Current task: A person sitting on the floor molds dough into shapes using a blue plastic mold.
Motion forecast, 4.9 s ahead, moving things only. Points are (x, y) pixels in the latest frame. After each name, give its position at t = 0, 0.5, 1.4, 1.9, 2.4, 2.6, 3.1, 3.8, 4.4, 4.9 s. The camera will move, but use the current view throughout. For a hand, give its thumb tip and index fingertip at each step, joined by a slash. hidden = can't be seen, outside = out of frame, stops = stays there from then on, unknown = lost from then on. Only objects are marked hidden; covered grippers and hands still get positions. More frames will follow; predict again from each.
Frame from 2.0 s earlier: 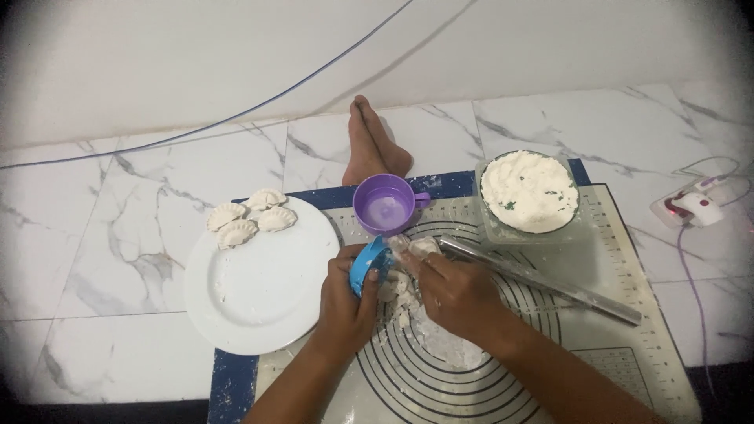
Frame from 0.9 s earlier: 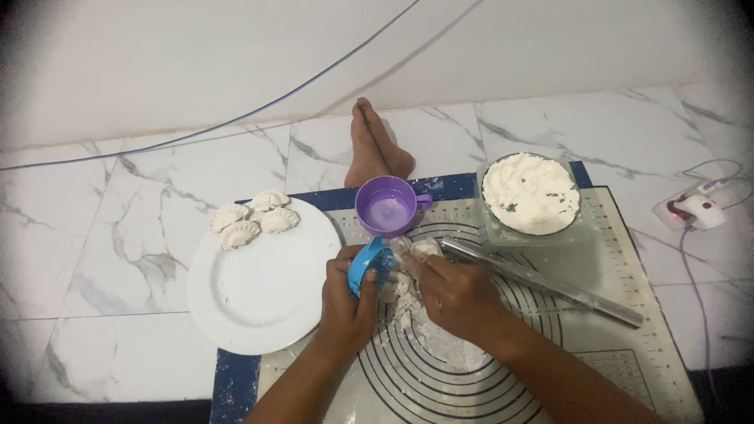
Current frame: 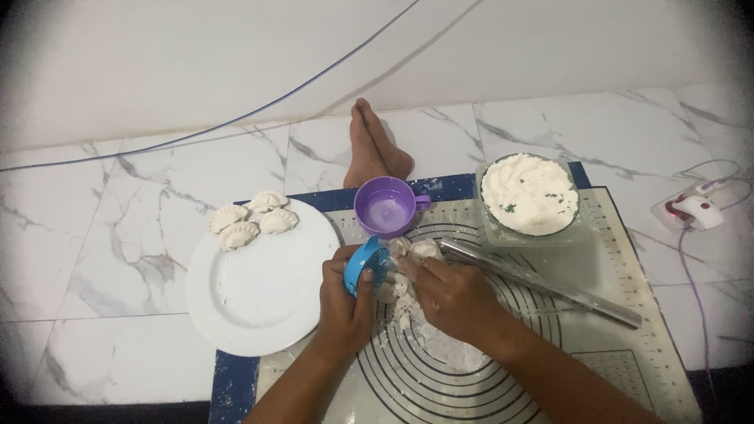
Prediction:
blue plastic dumpling mold: (365, 265) (365, 267) (360, 260) (374, 267) (384, 270) (383, 275) (386, 279) (388, 306) (398, 286) (389, 270)
left hand: (369, 272)/(364, 259) (368, 274)/(362, 259) (354, 265)/(354, 256) (345, 265)/(370, 259) (382, 279)/(379, 269) (397, 292)/(383, 276) (350, 270)/(379, 268) (365, 264)/(385, 278) (394, 297)/(398, 269) (363, 277)/(380, 263)
right hand: (424, 281)/(405, 255) (426, 278)/(406, 251) (418, 285)/(399, 255) (415, 288)/(393, 260) (430, 278)/(407, 245) (433, 284)/(403, 255) (438, 279)/(409, 251) (431, 290)/(398, 271) (435, 282)/(408, 253) (434, 290)/(406, 262)

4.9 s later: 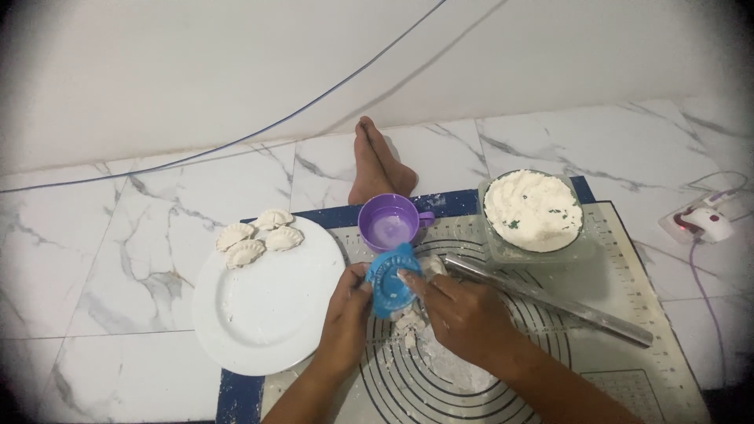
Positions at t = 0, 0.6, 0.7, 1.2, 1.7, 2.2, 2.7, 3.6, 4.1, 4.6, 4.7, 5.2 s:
blue plastic dumpling mold: (392, 280) (386, 293) (382, 292) (378, 288) (382, 290) (384, 293) (378, 296) (390, 312) (385, 301) (391, 297) (394, 294) (401, 284)
left hand: (366, 287)/(383, 273) (389, 297)/(387, 278) (381, 290)/(387, 278) (382, 292)/(384, 283) (381, 302)/(383, 281) (381, 299)/(383, 284) (381, 295)/(382, 281) (394, 304)/(398, 293) (388, 302)/(394, 287) (372, 291)/(395, 278) (373, 288)/(396, 274) (374, 290)/(393, 270)
right hand: (437, 300)/(409, 272) (422, 310)/(402, 279) (426, 307)/(408, 273) (424, 308)/(404, 276) (426, 304)/(408, 273) (425, 307)/(404, 276) (435, 304)/(411, 271) (433, 307)/(408, 279) (433, 302)/(406, 281) (437, 305)/(408, 277) (433, 304)/(409, 271) (419, 306)/(404, 272)

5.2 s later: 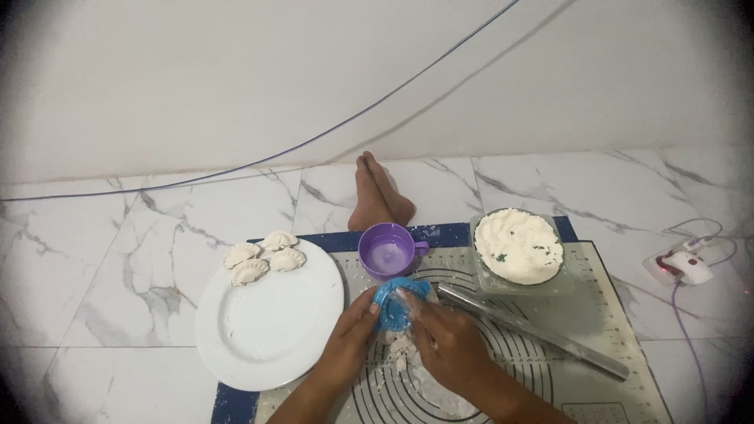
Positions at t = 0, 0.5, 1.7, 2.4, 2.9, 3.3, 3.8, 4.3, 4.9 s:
blue plastic dumpling mold: (399, 303) (393, 294) (387, 293) (386, 288) (341, 355) (338, 407) (333, 396) stops
lump of dough scraps: (397, 343) (397, 343) (397, 343) (397, 343) (397, 343) (397, 343) (369, 339) (340, 373) (362, 382)
left hand: (374, 308)/(391, 290) (369, 305)/(386, 284) (368, 313)/(382, 289) (370, 307)/(385, 278) (314, 333)/(343, 333) (322, 385)/(330, 382) (349, 312)/(347, 306) (341, 260)/(341, 254) (345, 262)/(344, 254)
right hand: (416, 325)/(403, 292) (410, 335)/(392, 307) (426, 328)/(401, 301) (425, 318)/(401, 296) (483, 356)/(463, 328) (437, 366)/(438, 333) (392, 356)/(393, 307) (389, 371)/(377, 344) (404, 379)/(394, 363)

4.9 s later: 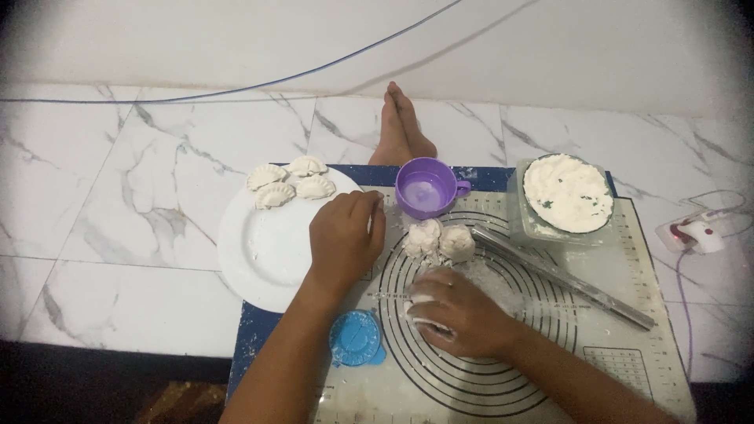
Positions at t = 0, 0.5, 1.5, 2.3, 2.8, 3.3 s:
lump of dough scraps: (422, 313) (420, 309) (439, 307) (422, 288) (424, 286) (449, 279)
right hand: (421, 327)/(414, 311) (405, 334)/(405, 272) (429, 315)/(423, 289) (403, 285)/(424, 270) (410, 281)/(421, 268) (436, 293)/(449, 257)

